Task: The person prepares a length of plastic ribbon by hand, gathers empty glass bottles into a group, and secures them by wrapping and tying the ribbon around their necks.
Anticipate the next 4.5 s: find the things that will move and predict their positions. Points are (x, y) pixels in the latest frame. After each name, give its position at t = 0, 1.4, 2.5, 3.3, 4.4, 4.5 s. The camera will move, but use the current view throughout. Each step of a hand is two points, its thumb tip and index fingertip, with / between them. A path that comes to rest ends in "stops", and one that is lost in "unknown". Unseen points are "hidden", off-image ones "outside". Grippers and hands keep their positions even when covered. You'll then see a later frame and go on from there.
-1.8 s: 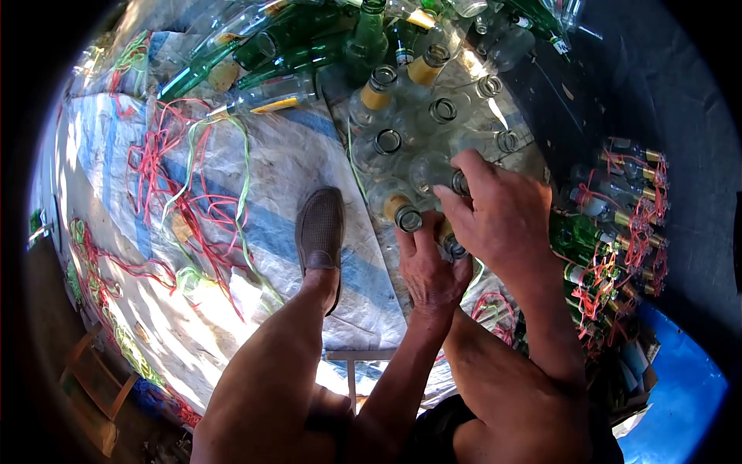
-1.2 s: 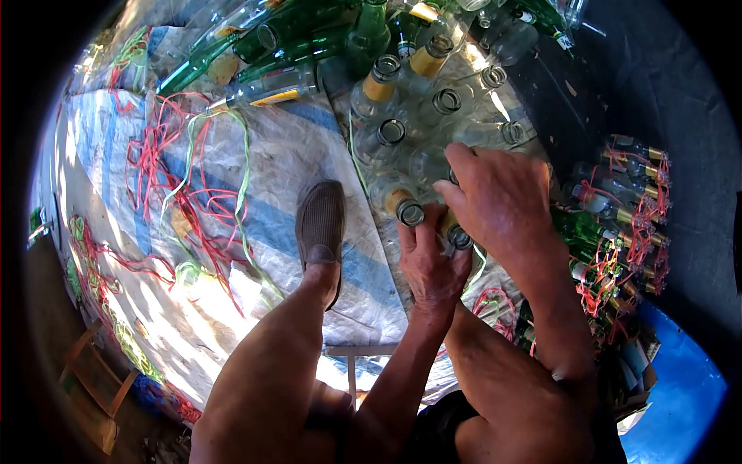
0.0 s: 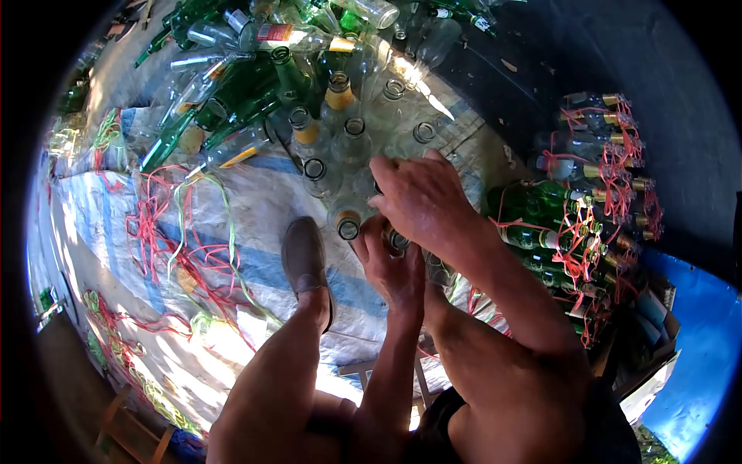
green and red plastic ribbon: hidden (433, 216) (440, 208) (438, 209) (425, 192) (426, 192)
left hand: (416, 227)/(386, 214) (435, 241)/(426, 218) (443, 226)/(416, 192) (458, 213)/(408, 178) (432, 200)/(412, 172) (443, 199)/(411, 173)
right hand: (382, 198)/(390, 181) (449, 232)/(451, 236) (467, 225)/(469, 223) (449, 208)/(459, 209) (431, 180)/(436, 176) (429, 177)/(436, 173)

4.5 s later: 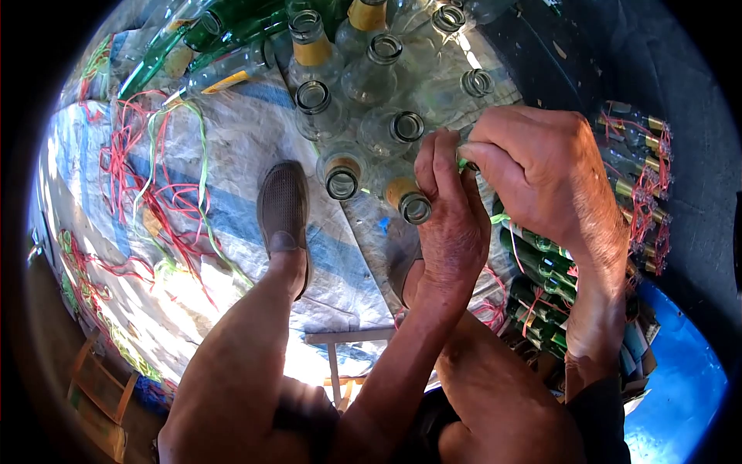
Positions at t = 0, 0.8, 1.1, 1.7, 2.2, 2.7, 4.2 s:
green and red plastic ribbon: (466, 165) (490, 187) (487, 191) (480, 181) (479, 191) (480, 212) (523, 276)
left hand: (478, 177)/(447, 134) (465, 173)/(455, 136) (463, 174)/(455, 137) (462, 180)/(453, 137) (465, 181)/(444, 136) (471, 209)/(456, 173) (468, 236)/(473, 224)
right hand: (483, 148)/(495, 144) (493, 137)/(501, 143) (502, 156)/(500, 161) (495, 187)/(495, 187) (491, 197)/(493, 191) (492, 201)/(494, 189) (593, 328)/(584, 307)

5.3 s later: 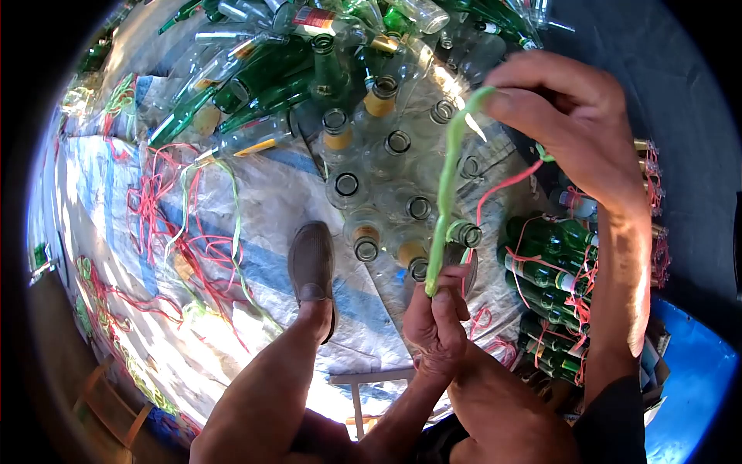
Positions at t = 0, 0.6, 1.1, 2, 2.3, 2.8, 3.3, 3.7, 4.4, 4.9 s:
green and red plastic ribbon: (446, 191) (353, 218) (333, 233) (330, 199) (331, 184) (332, 181) (333, 175) stops
left hand: (435, 289)/(454, 284) (414, 290)/(440, 297) (403, 290)/(428, 297) (373, 266)/(400, 281) (372, 266)/(395, 282) (366, 260)/(389, 274) (366, 258)/(389, 269) stops
right hand: (495, 104)/(486, 97) (308, 137)/(312, 121) (275, 169)/(286, 152) (308, 124)/(320, 110) (310, 115)/(327, 101) (339, 97)/(370, 83) (356, 88)/(384, 75) (381, 77)/(393, 77) (386, 74)/(390, 70) (387, 69)/(395, 71)

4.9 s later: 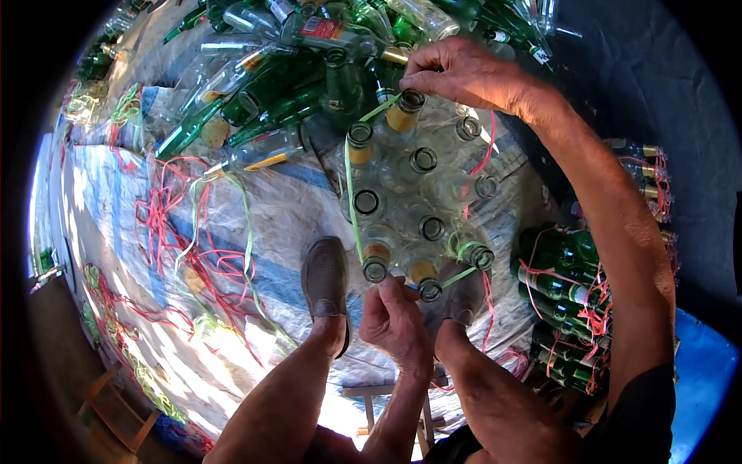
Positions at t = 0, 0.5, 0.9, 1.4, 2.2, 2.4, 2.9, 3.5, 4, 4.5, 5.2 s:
green and red plastic ribbon: (350, 191) (351, 194) (348, 196) (344, 200) (349, 214) (353, 218) (365, 227) (359, 226) (354, 224) (354, 224) (362, 245)
left hand: (381, 281)/(405, 288) (384, 279)/(404, 280) (389, 278)/(408, 277) (435, 296)/(447, 294) (474, 265)/(455, 240) (472, 265)/(455, 239) (469, 264)/(457, 238) (467, 260)/(457, 235) (469, 264)/(456, 234) (478, 269)/(458, 235) (473, 273)/(461, 245)
right hand: (403, 85)/(410, 86) (424, 92)/(435, 105) (475, 140)/(475, 147) (490, 196)/(489, 199) (504, 250)/(503, 243) (501, 259)/(499, 250) (512, 272)/(508, 266) (505, 277)/(504, 271) (495, 282)/(495, 278) (490, 299)/(491, 295) (471, 276)/(469, 271)

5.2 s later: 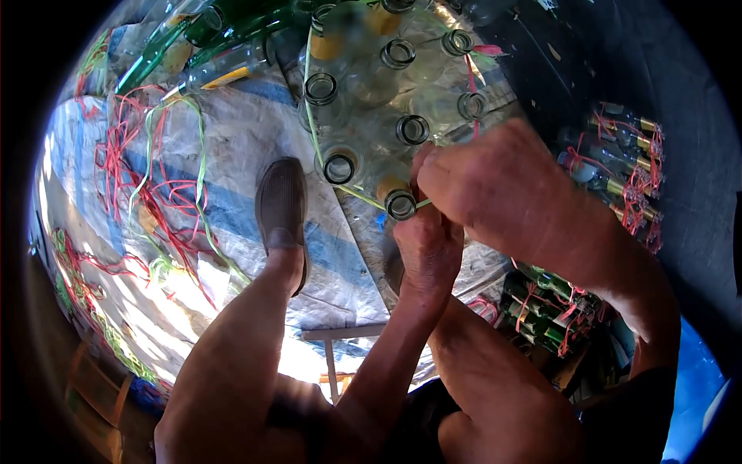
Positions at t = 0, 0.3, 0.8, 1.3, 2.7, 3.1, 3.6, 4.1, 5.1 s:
green and red plastic ribbon: (317, 145) (315, 144) (318, 141) (316, 141) (318, 148) (321, 152) (325, 170) (318, 163) (329, 162)
left hand: (452, 198)/(440, 162) (448, 196)/(440, 162) (448, 190)/(438, 156) (441, 188)/(433, 152) (465, 214)/(461, 205) (453, 212)/(449, 206) (436, 219)/(434, 215) (419, 218)/(419, 219) (413, 216)/(413, 220)
right hand: (452, 194)/(451, 186) (444, 162)/(440, 164) (445, 143)/(474, 140) (484, 155)/(491, 168) (442, 253)/(435, 238) (449, 289)/(449, 276) (482, 312)/(484, 291) (451, 201)/(441, 196) (432, 192)/(424, 185)

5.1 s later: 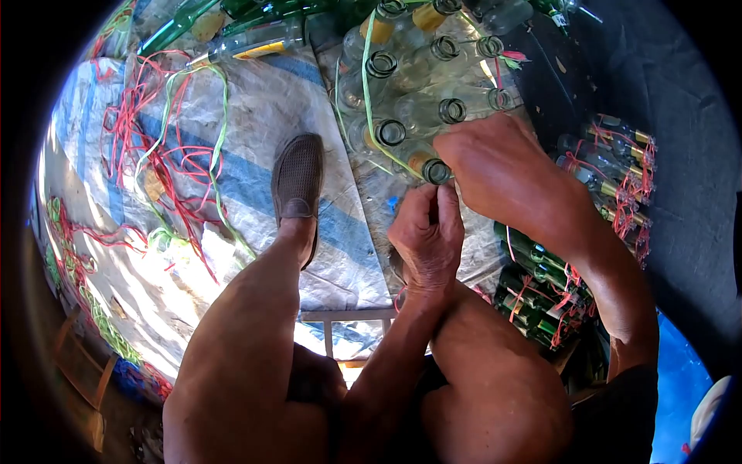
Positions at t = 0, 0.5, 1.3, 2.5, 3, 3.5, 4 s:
left hand: (442, 187)/(441, 191) (445, 186)/(447, 197) (447, 180)/(452, 195) (453, 183)/(461, 179) (455, 179)/(465, 176) stops
right hand: (464, 164)/(457, 158) (468, 157)/(471, 151) (509, 120)/(497, 103) (472, 119)/(459, 86) (469, 126)/(451, 92) (475, 122)/(451, 86) (465, 120)/(448, 90)

